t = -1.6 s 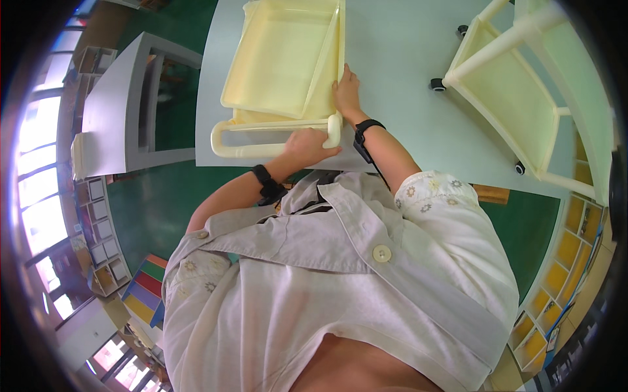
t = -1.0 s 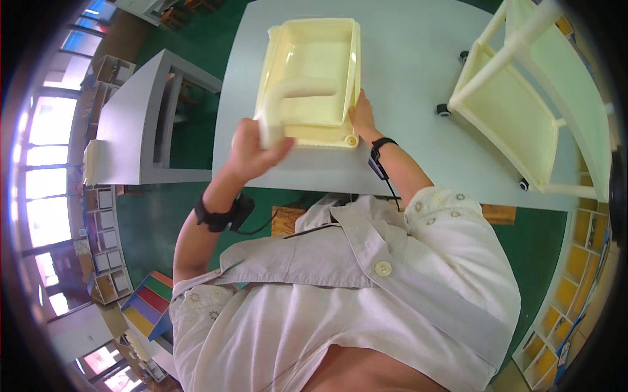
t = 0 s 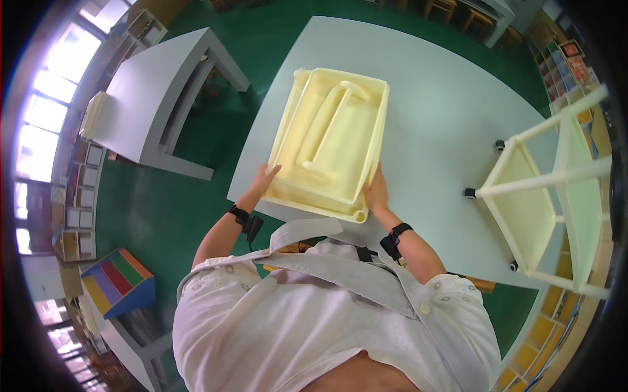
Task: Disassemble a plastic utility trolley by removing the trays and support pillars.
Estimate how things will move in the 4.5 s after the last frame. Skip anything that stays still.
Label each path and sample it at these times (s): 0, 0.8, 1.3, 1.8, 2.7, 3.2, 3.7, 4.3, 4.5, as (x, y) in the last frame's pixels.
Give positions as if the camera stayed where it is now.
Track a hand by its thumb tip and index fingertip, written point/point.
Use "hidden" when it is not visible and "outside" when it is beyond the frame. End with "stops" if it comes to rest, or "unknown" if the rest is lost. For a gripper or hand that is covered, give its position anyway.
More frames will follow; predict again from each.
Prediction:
cream U-shaped handle: (326, 123) (314, 138) stops
cream bin stacked on a tray: (329, 142) (417, 222) stops
wheeled trolley base with posts: (520, 206) (520, 206) (520, 206) (500, 211) (468, 195) stops
cream shallow shelf tray: (579, 196) (579, 196) (579, 196) (566, 190) (525, 141) stops
cream support pillar: (583, 171) (583, 171) (583, 171) (586, 104) (563, 59) (554, 54) (548, 53) (336, 52) (341, 143)
cream support pillar: (592, 291) (592, 291) (592, 291) hidden (607, 226) stops
left hand: (279, 166)/(266, 153) (244, 160)/(236, 134) unknown
right hand: (365, 180)/(380, 157) (364, 184)/(370, 164) (558, 189)/(565, 191) (537, 191)/(552, 182) (500, 182)/(521, 167) (498, 185)/(518, 170) (498, 197)/(517, 178) (499, 188)/(516, 170) (499, 187)/(518, 172)

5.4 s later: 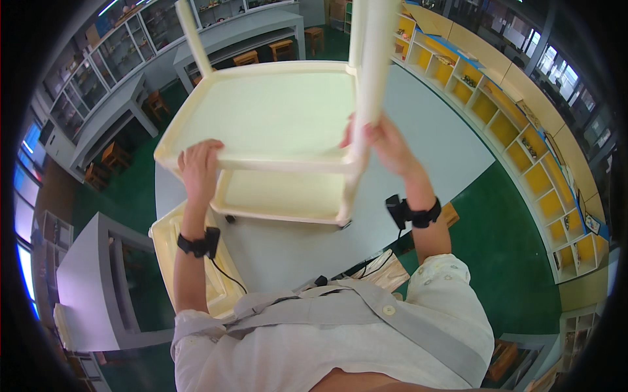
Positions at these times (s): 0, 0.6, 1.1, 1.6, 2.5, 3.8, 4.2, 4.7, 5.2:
wheeled trolley base with posts: (283, 193) (272, 218) (272, 218) (272, 218) (272, 218) (299, 203) (292, 219) stops
cream shallow shelf tray: (275, 116) (243, 133) (243, 133) (243, 133) (243, 133) (273, 125) (273, 135) stops
cream support pillar: (373, 73) (126, 137) (106, 151) (103, 163) (184, 245) hidden hidden hidden hidden
cream support pillar: (357, 29) (358, 52) (358, 52) (358, 52) (358, 52) (137, 160) (136, 162) (129, 166) (116, 157)
cream support pillar: (193, 35) (261, 38) (261, 38) (261, 38) (261, 38) (404, 38) (433, 50) stops
left hand: (223, 147)/(224, 139) (178, 181)/(183, 195) (166, 197)/(157, 201) (168, 176)/(168, 194) (193, 256)/(182, 250) (165, 185)/(193, 170) (195, 172)/(192, 187) (182, 191)/(174, 204) (178, 189)/(170, 203)
right hand: (366, 119)/(353, 113) (277, 189)/(270, 157) (256, 199)/(256, 161) (264, 203)/(260, 165) (278, 187)/(270, 152) (227, 216)/(212, 185) (247, 205)/(254, 166) (236, 211)/(244, 169) (236, 214)/(243, 172)

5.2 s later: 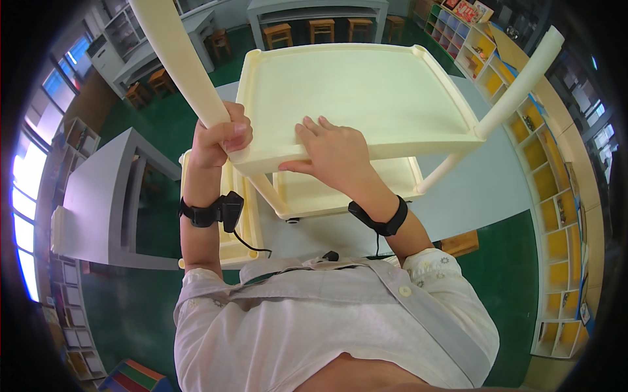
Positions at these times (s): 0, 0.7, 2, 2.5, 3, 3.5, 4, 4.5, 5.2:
wheeled trolley base with posts: (339, 188) (339, 188) (339, 188) (339, 188) (339, 188) (339, 188) (358, 179) (365, 183) (331, 201)
cream shallow shelf tray: (351, 101) (351, 101) (351, 101) (351, 101) (351, 101) (351, 101) (355, 96) (360, 90) (335, 99)
cream support pillar: (185, 67) (171, 57) (222, 199) (222, 199) (222, 199) hidden hidden hidden hidden
cream support pillar: (523, 82) (523, 82) (523, 82) (523, 82) (523, 82) (523, 82) (504, 79) (309, 23) (171, 53)
left hand: (240, 119)/(226, 131) (232, 125)/(218, 136) (155, 169)/(147, 154) (286, 296)/(301, 258) (285, 233)/(293, 193) (331, 191)/(342, 153) (303, 138)/(309, 121) (340, 136)/(335, 130) (237, 138)/(223, 141)

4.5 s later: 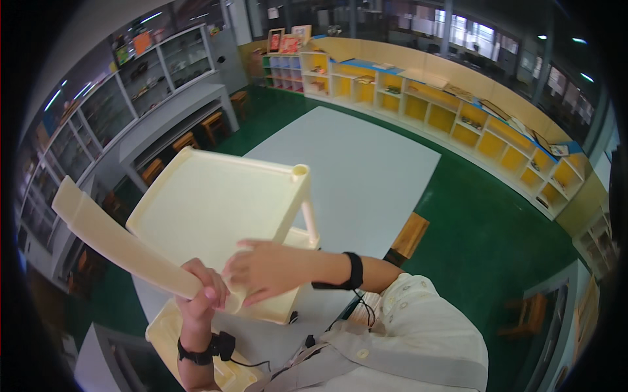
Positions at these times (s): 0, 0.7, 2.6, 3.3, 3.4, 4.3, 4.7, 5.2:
wheeled trolley base with posts: (277, 279) (264, 309) stops
cream shallow shelf tray: (221, 216) (214, 230) (214, 230) (207, 235) stops
cream support pillar: (135, 250) (93, 298) (189, 333) hidden hidden hidden hidden hidden
left hand: (213, 286)/(212, 278) (164, 321)/(159, 325) (205, 339)/(212, 319) (202, 342)/(209, 319) (209, 341)/(212, 321) (205, 343)/(214, 325) (204, 343)/(214, 323) (192, 337)/(200, 324)
right hand: (249, 299)/(230, 276) (222, 321)/(210, 284) (324, 220)/(309, 217) (329, 230)/(310, 225) (331, 227)/(315, 219) (327, 226)/(311, 233) (329, 225)/(311, 233) (328, 231)/(308, 246)

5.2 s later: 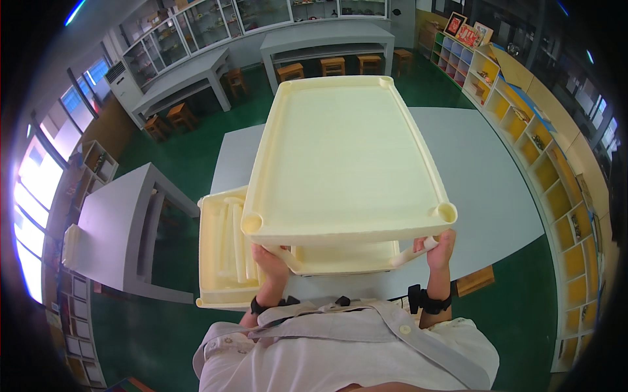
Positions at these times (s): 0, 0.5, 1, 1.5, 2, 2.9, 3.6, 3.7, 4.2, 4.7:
wheeled trolley base with posts: (343, 256) (389, 222) (361, 240) (354, 247) (354, 247) (362, 240) (329, 245) stops
cream shallow shelf tray: (343, 159) (361, 152) (369, 157) (360, 165) (360, 163) (330, 155) (316, 155) stops
left hand: (254, 234)/(271, 227) (260, 176)/(262, 164) (249, 215)/(258, 194) (222, 212)/(238, 197) (219, 207)/(235, 193) (322, 243)/(339, 251) (220, 237)/(236, 220) (216, 237)/(235, 221) (225, 236)/(249, 225) (228, 240)/(252, 225)
right hand: (453, 230)/(423, 229) (321, 252)/(320, 245) (494, 213)/(492, 204) (480, 238)/(466, 220) (483, 227)/(458, 218) (454, 197)/(444, 189) (416, 214)/(396, 194) (419, 212)/(396, 194) (421, 206)/(396, 199) (424, 206)/(400, 200)

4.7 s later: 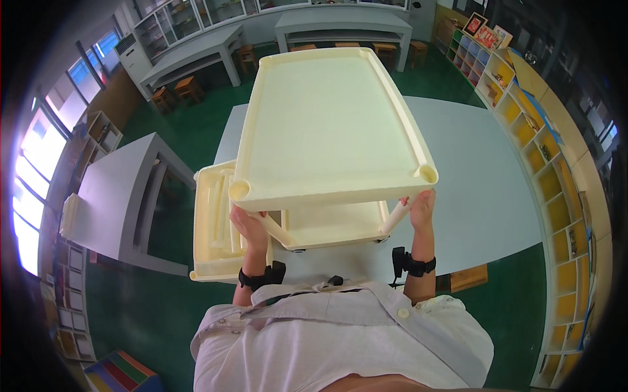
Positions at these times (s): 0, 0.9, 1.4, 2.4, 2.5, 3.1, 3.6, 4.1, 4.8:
wheeled trolley base with posts: (332, 223) (332, 223) (332, 223) (332, 223) (332, 223) (351, 187) (365, 205) (359, 211) (411, 205)
cream shallow shelf tray: (326, 125) (328, 126) (328, 127) (363, 94) (373, 93) (372, 57) (362, 111) (363, 126) (197, 52)
left hand: (232, 205)/(256, 194) (239, 209)/(263, 200) (239, 208)/(264, 199) (313, 123)/(293, 91) (326, 110)/(305, 78) (346, 4)/(311, 14) (255, 49)/(243, 69) (244, 50)/(241, 82) (158, 61)/(170, 61)
right hand: (431, 190)/(407, 182) (439, 195)/(417, 183) (441, 190)/(417, 187) (438, 210)/(420, 211) (436, 206)/(419, 210) (390, 205)/(386, 205) (469, 140)/(461, 135) (487, 147)/(469, 154) (539, 211)/(524, 208)

